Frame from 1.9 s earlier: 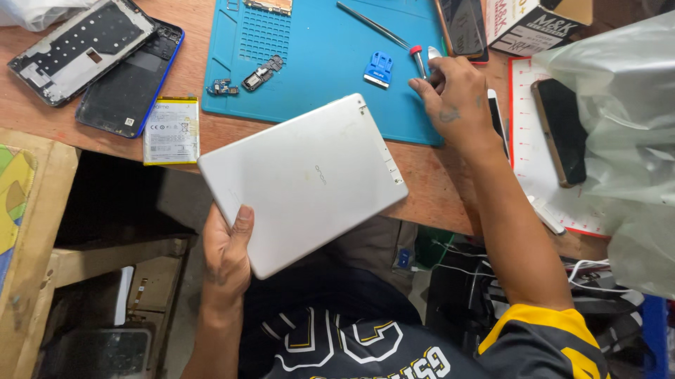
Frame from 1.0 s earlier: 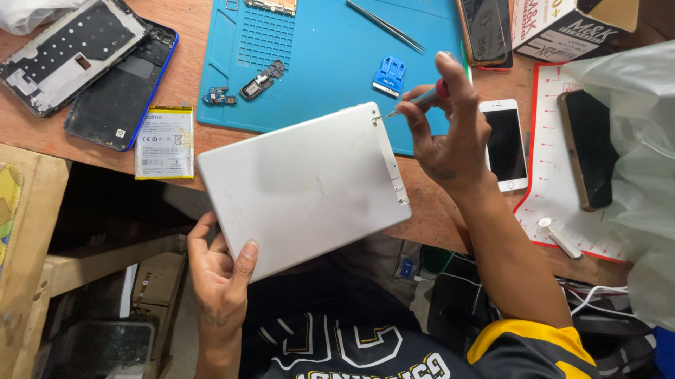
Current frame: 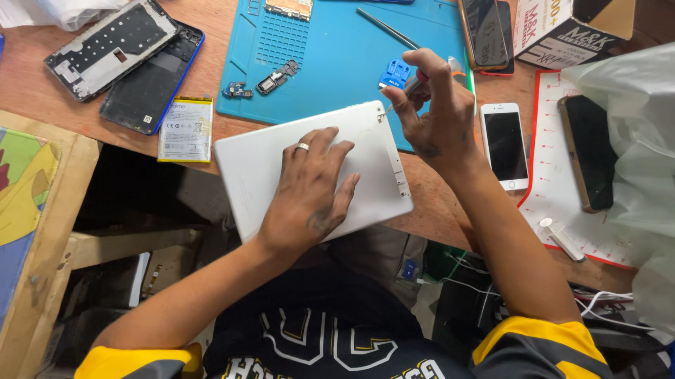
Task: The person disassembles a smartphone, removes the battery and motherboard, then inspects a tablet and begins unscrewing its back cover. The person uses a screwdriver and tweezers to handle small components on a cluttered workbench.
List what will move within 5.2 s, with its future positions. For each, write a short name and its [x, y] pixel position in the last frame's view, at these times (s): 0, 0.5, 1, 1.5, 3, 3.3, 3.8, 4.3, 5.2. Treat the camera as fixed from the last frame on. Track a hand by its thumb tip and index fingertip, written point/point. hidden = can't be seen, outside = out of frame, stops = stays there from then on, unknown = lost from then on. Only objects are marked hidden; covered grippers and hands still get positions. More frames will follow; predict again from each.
red-capped precision screwdriver: [407, 93] [407, 92] [412, 90] [411, 88] [413, 91] [414, 90] [415, 90] [428, 90] [429, 87]
left hand: [354, 179]/[346, 143] [365, 151]/[360, 116] [365, 151]/[365, 117] [364, 153]/[365, 116] [364, 153]/[366, 119] [364, 153]/[366, 119] [365, 151]/[365, 118] [370, 136]/[367, 120] [289, 44]/[286, 45]
right hand: [383, 87]/[411, 54] [384, 90]/[407, 58] [392, 97]/[419, 49] [402, 84]/[413, 53] [402, 96]/[417, 59] [404, 94]/[421, 61] [406, 88]/[425, 48] [431, 84]/[464, 45] [433, 83]/[463, 47]

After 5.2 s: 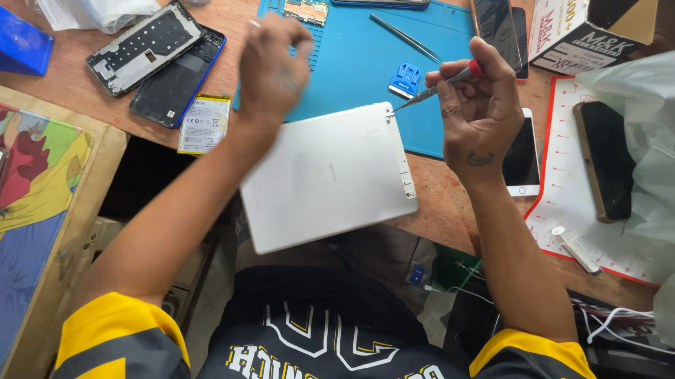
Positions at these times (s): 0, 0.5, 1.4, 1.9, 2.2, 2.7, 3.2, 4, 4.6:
red-capped precision screwdriver: [439, 87] [441, 86] [423, 92] [432, 131] [428, 133] [428, 135] [424, 141] stops
right hand: [442, 84]/[473, 49] [444, 82]/[473, 48] [418, 92]/[437, 54] [427, 134]/[448, 99] [424, 136]/[444, 102] [408, 138]/[443, 113] [416, 146]/[434, 133] [417, 144]/[436, 109] [406, 148]/[432, 115]

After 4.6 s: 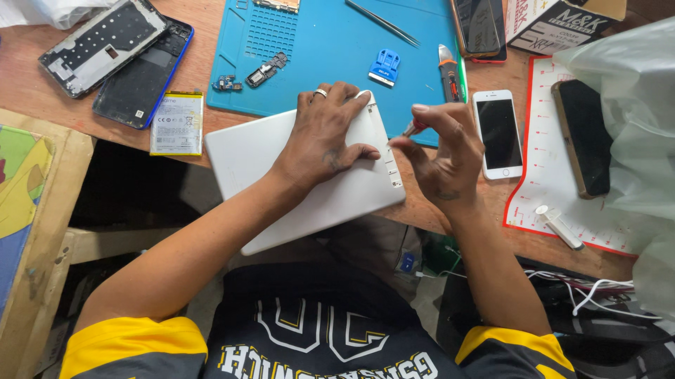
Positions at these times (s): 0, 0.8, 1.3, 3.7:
red-capped precision screwdriver: [409, 130] [418, 123] [416, 122] [434, 119]
left hand: [382, 160]/[365, 97] [380, 155]/[371, 98] [378, 157]/[376, 135] unknown
right hand: [393, 141]/[417, 105] [412, 124]/[442, 83] [409, 125]/[435, 86] [432, 123]/[466, 94]

